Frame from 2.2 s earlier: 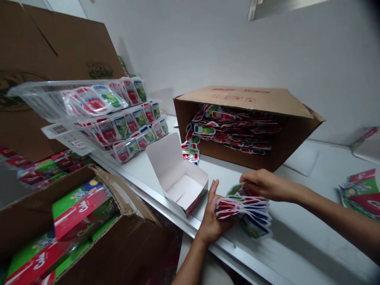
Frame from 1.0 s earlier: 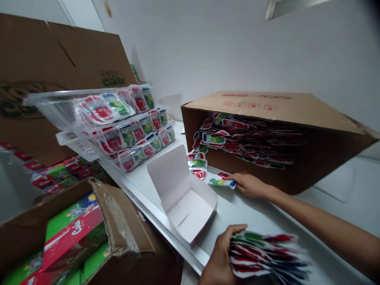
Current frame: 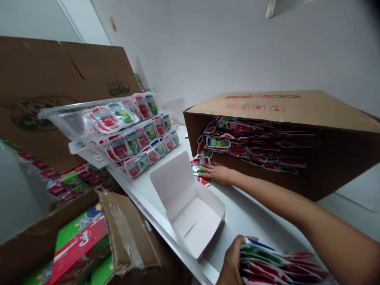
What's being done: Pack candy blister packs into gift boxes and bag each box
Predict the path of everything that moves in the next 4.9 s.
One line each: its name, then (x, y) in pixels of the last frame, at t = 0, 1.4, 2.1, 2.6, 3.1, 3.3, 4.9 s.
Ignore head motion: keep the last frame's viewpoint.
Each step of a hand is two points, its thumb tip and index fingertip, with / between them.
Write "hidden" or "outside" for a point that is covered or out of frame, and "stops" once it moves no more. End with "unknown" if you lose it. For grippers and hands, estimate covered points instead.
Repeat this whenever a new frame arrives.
candy blister pack: (202, 173) (304, 277) hidden hidden hidden hidden hidden
candy blister pack: (200, 162) (200, 162) (200, 162) (200, 162) (221, 184) (263, 205) hidden
right hand: (213, 177)/(201, 176) (291, 237)/(307, 247) (278, 237)/(281, 264) (221, 193)/(215, 176) (235, 189)/(229, 189) (268, 217)/(258, 212) (320, 264)/(297, 257)

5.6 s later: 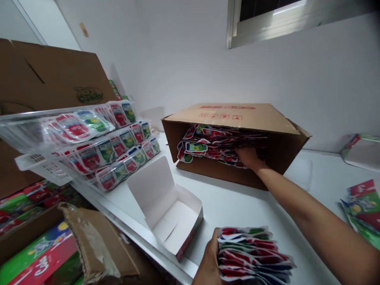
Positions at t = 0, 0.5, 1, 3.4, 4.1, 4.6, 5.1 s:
stack of candy blister packs: (256, 259) (257, 260) hidden (197, 206) (171, 228) (169, 231) (178, 224)
red and green gift box: (176, 223) (176, 223) (176, 223) (176, 223) (176, 223) (176, 223) (187, 229)
candy blister pack: (242, 155) (245, 195) (259, 226) hidden hidden hidden hidden
right hand: (239, 152)/(236, 152) (261, 194)/(258, 196) (239, 225)/(241, 228) (200, 204)/(196, 194) (166, 228)/(165, 219) (171, 222)/(174, 205) (184, 239)/(178, 210)

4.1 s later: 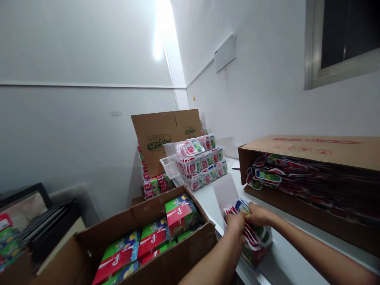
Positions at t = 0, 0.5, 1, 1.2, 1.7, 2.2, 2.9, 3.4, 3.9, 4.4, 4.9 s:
stack of candy blister packs: (246, 223) (247, 221) (252, 224) (266, 236) (292, 247) (328, 249) (324, 259) (327, 262) (327, 267) (322, 261) (336, 274)
red and green gift box: (252, 241) (252, 241) (257, 242) (278, 257) (290, 263) outside outside outside outside outside outside
right hand: (243, 221)/(241, 215) (248, 216)/(249, 207) (259, 237)/(252, 215) (268, 244)/(259, 222) (291, 259)/(270, 230) outside/(300, 242) outside/(291, 247) (313, 264)/(305, 239) (314, 277)/(299, 246) (324, 267)/(314, 246) (365, 282)/outside

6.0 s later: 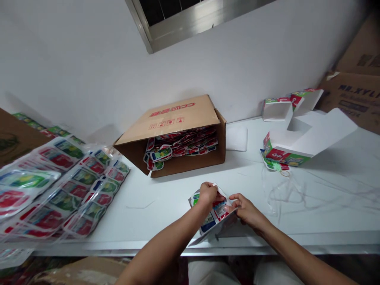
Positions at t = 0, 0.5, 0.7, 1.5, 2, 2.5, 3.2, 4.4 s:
stack of candy blister packs: (214, 210) (214, 212) (212, 213) (210, 212) (212, 214) (212, 214) (211, 217) (215, 218)
left hand: (221, 183)/(218, 185) (226, 186)/(220, 190) (221, 184)/(217, 183) (196, 213)/(190, 204) (193, 208)/(192, 205) (199, 207)/(195, 204) (200, 217)/(193, 205) (201, 218)/(194, 204)
right hand: (225, 207)/(229, 200) (225, 202)/(229, 202) (223, 204)/(228, 200) (226, 206)/(221, 197) (228, 216)/(210, 217) (201, 203)/(201, 207) (194, 214)/(197, 214) (198, 217)/(200, 215)

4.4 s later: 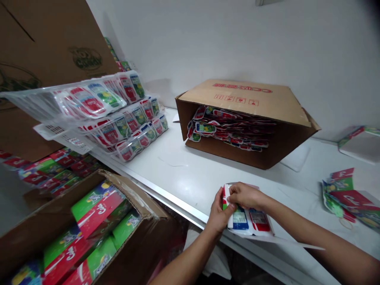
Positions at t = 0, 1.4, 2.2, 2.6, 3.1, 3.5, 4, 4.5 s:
red and green gift box: (249, 218) (248, 214) (245, 206) (247, 210) (248, 211) (248, 209) (247, 209) (251, 213)
left hand: (235, 204)/(224, 187) (230, 205)/(233, 201) (238, 192)/(231, 183) (236, 191)/(229, 186) (238, 190)/(230, 184) (236, 183)/(235, 183) (238, 182)/(235, 185) (240, 185)/(236, 183)
right hand: (229, 201)/(232, 200) (267, 215)/(258, 208) (259, 210)/(256, 189) (238, 192)/(234, 181) (241, 188)/(236, 184) (253, 187)/(248, 182) (252, 184)/(251, 184) unknown

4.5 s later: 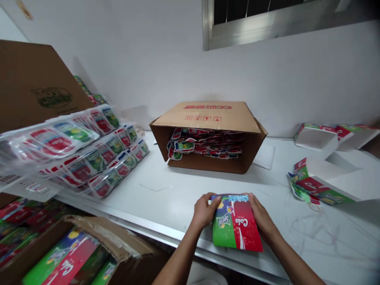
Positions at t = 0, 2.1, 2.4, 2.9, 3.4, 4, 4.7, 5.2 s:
red and green gift box: (236, 222) (228, 211) stops
clear plastic bag: hidden (286, 152) (252, 173) (245, 201) (234, 165) (214, 164) (215, 166) (227, 186)
left hand: (220, 196)/(219, 196) (231, 188)/(211, 164) (241, 203)/(241, 209) (229, 209)/(230, 231) (207, 176)/(196, 163) (200, 178)/(202, 172) (201, 177)/(203, 172) (209, 220)/(211, 205)

